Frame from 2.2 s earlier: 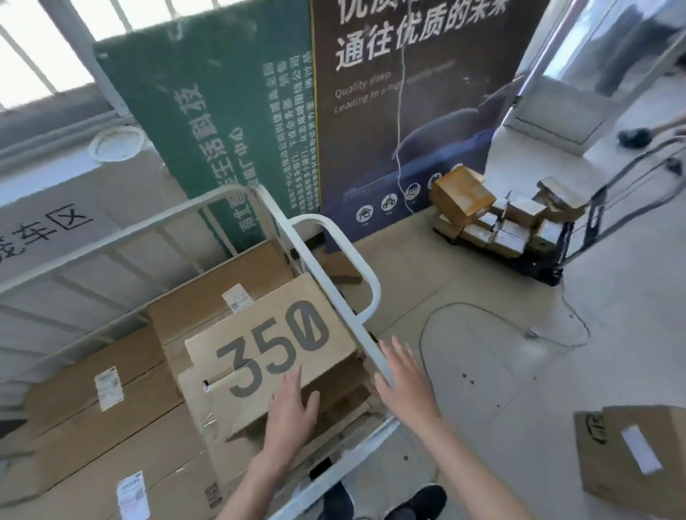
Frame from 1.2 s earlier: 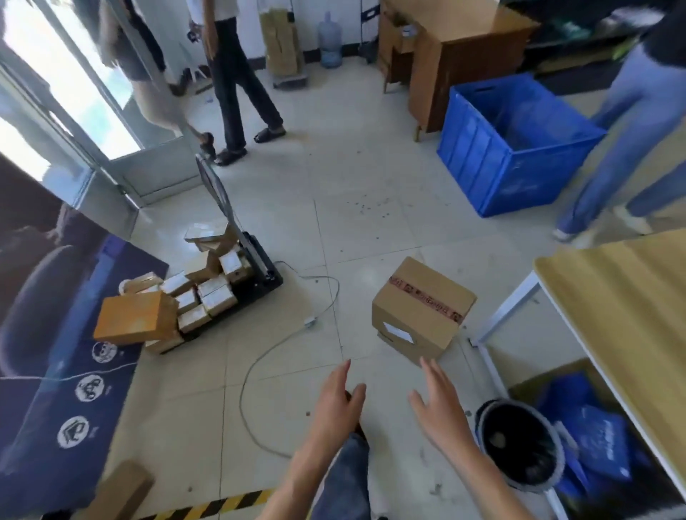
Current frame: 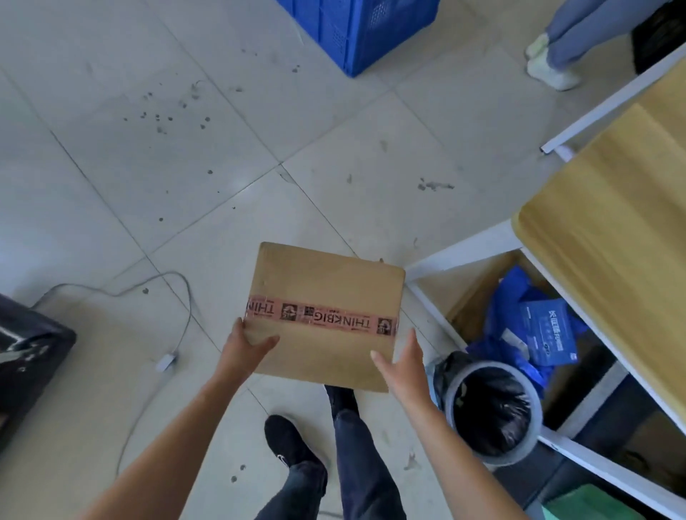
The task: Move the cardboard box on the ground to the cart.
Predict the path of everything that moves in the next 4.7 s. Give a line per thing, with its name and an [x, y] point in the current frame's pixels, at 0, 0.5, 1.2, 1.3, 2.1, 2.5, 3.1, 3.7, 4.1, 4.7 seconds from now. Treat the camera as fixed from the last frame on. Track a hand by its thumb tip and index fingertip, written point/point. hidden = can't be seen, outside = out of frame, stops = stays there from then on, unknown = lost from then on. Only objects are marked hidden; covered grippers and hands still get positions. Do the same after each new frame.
cardboard box with pink THINKBIG tape: [324, 315] [308, 291] hidden hidden hidden hidden hidden hidden hidden hidden
left hand: [278, 340]/[250, 327] [252, 328]/[231, 319] unknown
right hand: [372, 352]/[411, 329] [368, 315]/[382, 294] unknown

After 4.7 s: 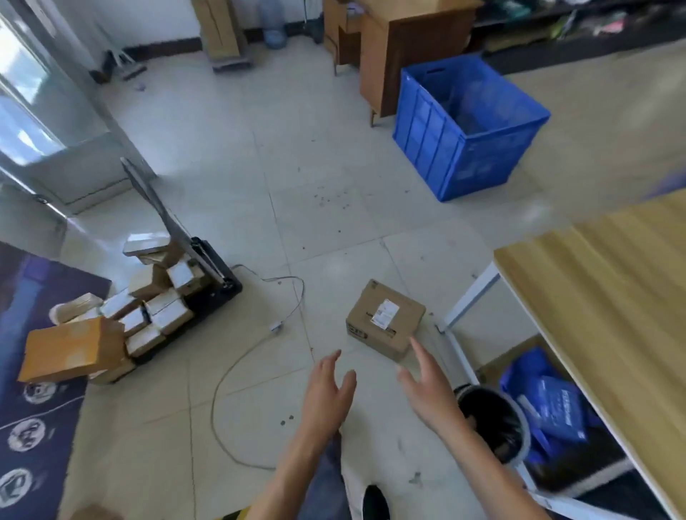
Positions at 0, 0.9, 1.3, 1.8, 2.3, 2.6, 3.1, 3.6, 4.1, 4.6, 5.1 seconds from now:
SF cardboard box with white shipping label: [385, 318] [389, 312] [388, 318] [346, 252] [237, 186] [61, 372] hidden hidden hidden hidden hidden
left hand: [351, 372]/[337, 351] [363, 309]/[351, 303] [362, 317]/[355, 315] [315, 257]/[305, 257] [215, 215]/[182, 218] [83, 473]/outside unknown
right hand: [399, 365]/[411, 336] [400, 327]/[410, 330] [399, 330]/[405, 331] [371, 250]/[379, 241] [299, 168]/[295, 142] [162, 285]/[128, 255] unknown

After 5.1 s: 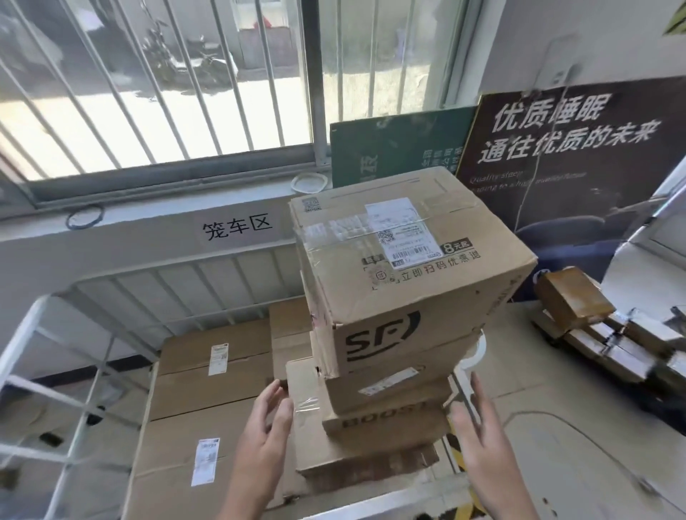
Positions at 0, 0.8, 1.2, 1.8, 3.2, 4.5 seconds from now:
SF cardboard box with white shipping label: [407, 263] [407, 263] [412, 251] [226, 297] [205, 468] [215, 476]
left hand: [290, 404]/[285, 382] [313, 365]/[305, 348] [367, 257]/[345, 258] [106, 360]/[109, 327] [166, 489]/[154, 484] [299, 331]/[291, 322]
right hand: [452, 399]/[473, 368] [458, 356]/[464, 325] [528, 230]/[523, 218] [313, 314]/[338, 292] [237, 487]/[254, 468] [352, 315]/[345, 299]

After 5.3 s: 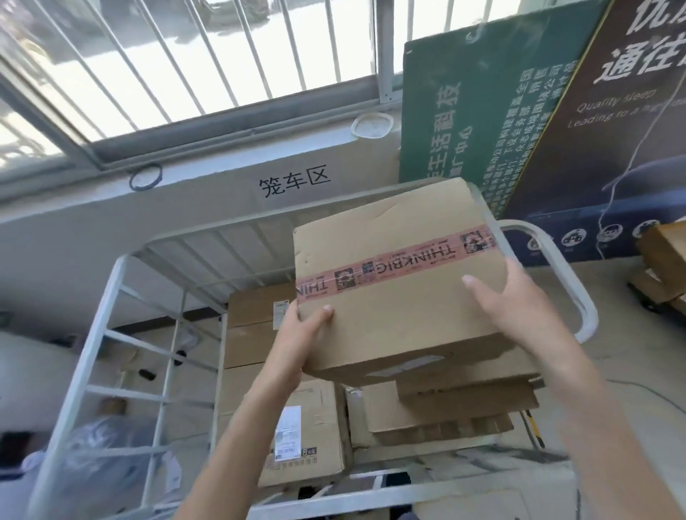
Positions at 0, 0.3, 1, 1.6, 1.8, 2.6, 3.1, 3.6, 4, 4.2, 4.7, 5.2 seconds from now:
cardboard box with pink THINKBIG tape: [402, 281] [260, 285] [279, 353] [280, 343] stops
350 BOOST shoebox: [466, 377] [466, 377] [466, 377] [466, 377] [466, 377] [391, 298] [151, 363] [18, 375] [121, 389] [139, 379] [180, 392] [204, 406]
left hand: [327, 305]/[318, 296] [184, 312]/[182, 303] [241, 359]/[234, 352] [266, 368]/[253, 357] [333, 367]/[325, 353] [357, 335]/[355, 329] [114, 420]/[131, 418] [8, 454]/[60, 436] [135, 455]/[145, 456] [180, 452]/[187, 454] [192, 407]/[191, 409] [210, 422]/[209, 417]
right hand: [464, 274]/[481, 262] [288, 288]/[319, 269] [296, 351]/[317, 346] [305, 347]/[312, 329] [380, 332]/[383, 312] [461, 337]/[492, 318] [255, 332]/[268, 324] [180, 309]/[181, 330] [182, 349]/[196, 347] [170, 372]/[184, 369] [201, 432]/[222, 413] [214, 446]/[229, 434]

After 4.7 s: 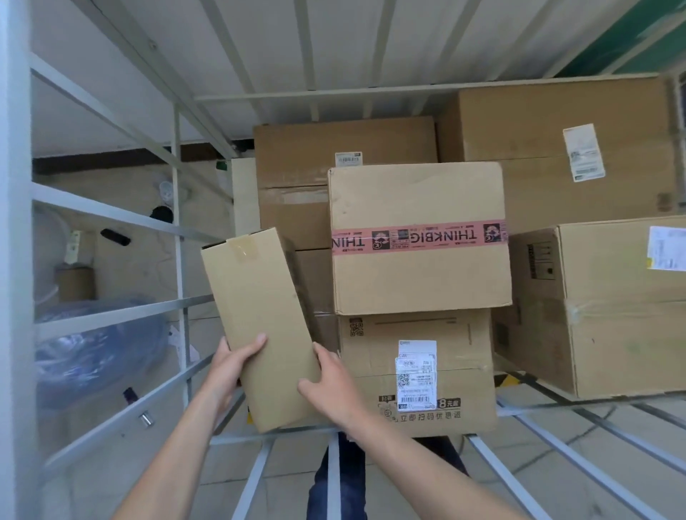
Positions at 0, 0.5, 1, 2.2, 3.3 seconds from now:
350 BOOST shoebox: [263, 327] [297, 349] [301, 354] [312, 357] [312, 357]
large cardboard box with red 40 print: [606, 309] [606, 309] [606, 309] [659, 304] [643, 306]
left hand: [270, 336]/[252, 328] [303, 359]/[292, 345] [311, 347]/[261, 311] [612, 344]/[610, 292] [564, 357]/[554, 309]
right hand: [299, 382]/[314, 342] [332, 407]/[336, 375] [423, 365]/[407, 353] [672, 314]/outside [641, 324]/[657, 288]

